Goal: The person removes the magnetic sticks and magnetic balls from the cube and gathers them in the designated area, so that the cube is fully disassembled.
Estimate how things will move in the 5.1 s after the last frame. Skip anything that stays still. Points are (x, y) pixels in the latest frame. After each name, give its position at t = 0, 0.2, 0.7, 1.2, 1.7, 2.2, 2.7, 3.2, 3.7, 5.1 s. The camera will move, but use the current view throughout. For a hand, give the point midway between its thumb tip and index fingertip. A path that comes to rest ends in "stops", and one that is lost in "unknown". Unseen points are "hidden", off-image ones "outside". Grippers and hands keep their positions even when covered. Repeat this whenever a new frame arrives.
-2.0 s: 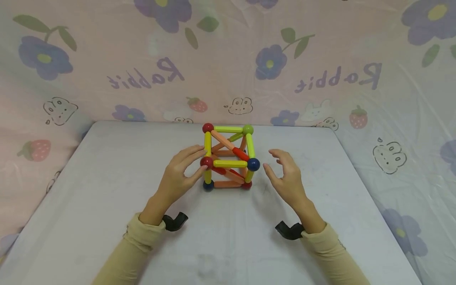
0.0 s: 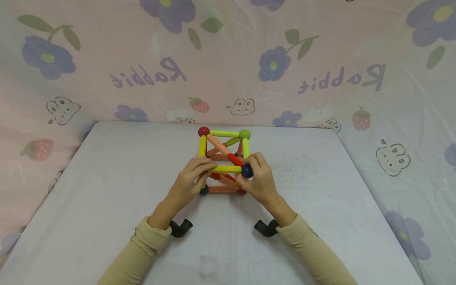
dark blue magnetic ball: (247, 170) (247, 171) (247, 172) (250, 173) (250, 173) (252, 175) (254, 174) (267, 165) (272, 153) (262, 147)
right hand: (244, 169) (243, 168) (243, 169) (246, 169) (247, 168) (248, 170) (250, 169) (261, 161) (269, 153) (262, 146)

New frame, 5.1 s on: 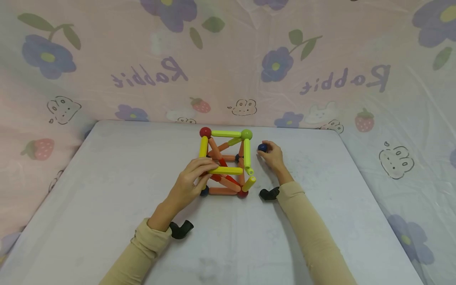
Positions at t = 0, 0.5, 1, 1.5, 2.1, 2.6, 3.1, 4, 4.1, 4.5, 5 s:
yellow magnetic stick: (227, 170) (226, 170) (225, 170) (225, 170) (222, 171) (220, 171) (221, 169) (263, 157) (264, 162) (265, 167) (263, 171)
left hand: (217, 172) (212, 172) (206, 172) stops
right hand: (263, 147) (265, 147) (268, 146) (246, 156) (215, 172) (211, 171) (213, 171) (258, 152) (261, 152) (264, 157) (263, 162)

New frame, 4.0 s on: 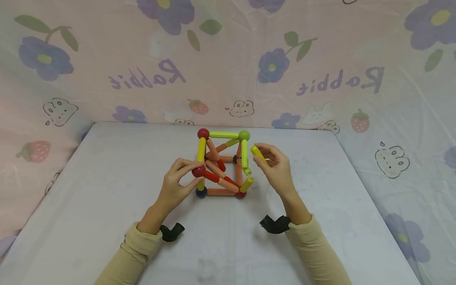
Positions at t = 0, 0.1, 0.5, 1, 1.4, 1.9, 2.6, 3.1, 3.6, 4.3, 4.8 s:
yellow magnetic stick: (260, 157) (262, 162) (262, 167) (261, 172) stops
yellow magnetic stick: (247, 184) (247, 184) (247, 184) (247, 184) (247, 184) (247, 184) (247, 184) (247, 184) (247, 184) (259, 170) (266, 170)
right hand: (256, 152) (258, 152) (261, 157) (261, 162) (262, 163) (261, 164) (258, 175) (246, 189) (244, 190) (257, 180) (268, 172)

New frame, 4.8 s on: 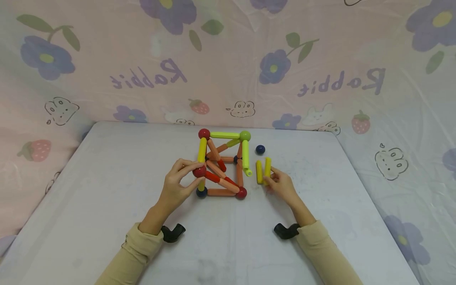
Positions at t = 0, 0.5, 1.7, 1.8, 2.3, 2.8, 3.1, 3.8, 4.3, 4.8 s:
long lime green magnetic stick: (245, 154) (245, 154) (245, 154) (245, 154) (245, 154) (246, 154) (247, 155) (255, 159) (270, 165) (272, 172)
right hand: (269, 172) (268, 171) (265, 168) (263, 165) (252, 147) (246, 145) (247, 145) (255, 148) (270, 156) (271, 163)

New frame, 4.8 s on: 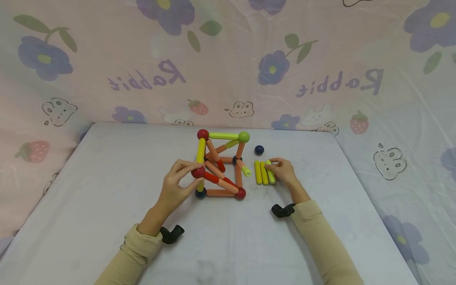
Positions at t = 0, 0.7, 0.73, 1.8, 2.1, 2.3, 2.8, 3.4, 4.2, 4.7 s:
short lime green magnetic stick: (246, 170) (246, 170) (246, 170) (246, 170) (247, 170) (249, 167) (255, 177) (263, 195) (260, 202) (259, 202)
right hand: (270, 163) (271, 164) (271, 165) (249, 171) (247, 171) (248, 169) (256, 180) (265, 198) (263, 207) (263, 205)

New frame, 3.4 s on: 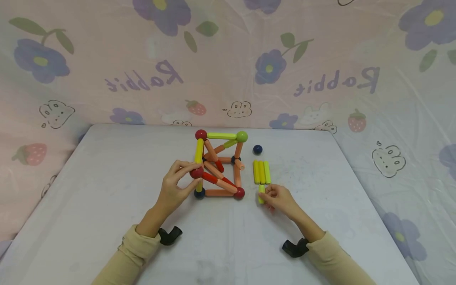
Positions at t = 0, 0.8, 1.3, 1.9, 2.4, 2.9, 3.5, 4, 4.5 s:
orange magnetic stick: (239, 165) (239, 165) (239, 165) (239, 165) (240, 165) (241, 166) (249, 166) (260, 167) (272, 171)
right hand: (264, 197) (262, 206) (262, 205) (256, 172) (242, 160) (240, 161) (244, 159) (258, 158) (272, 161)

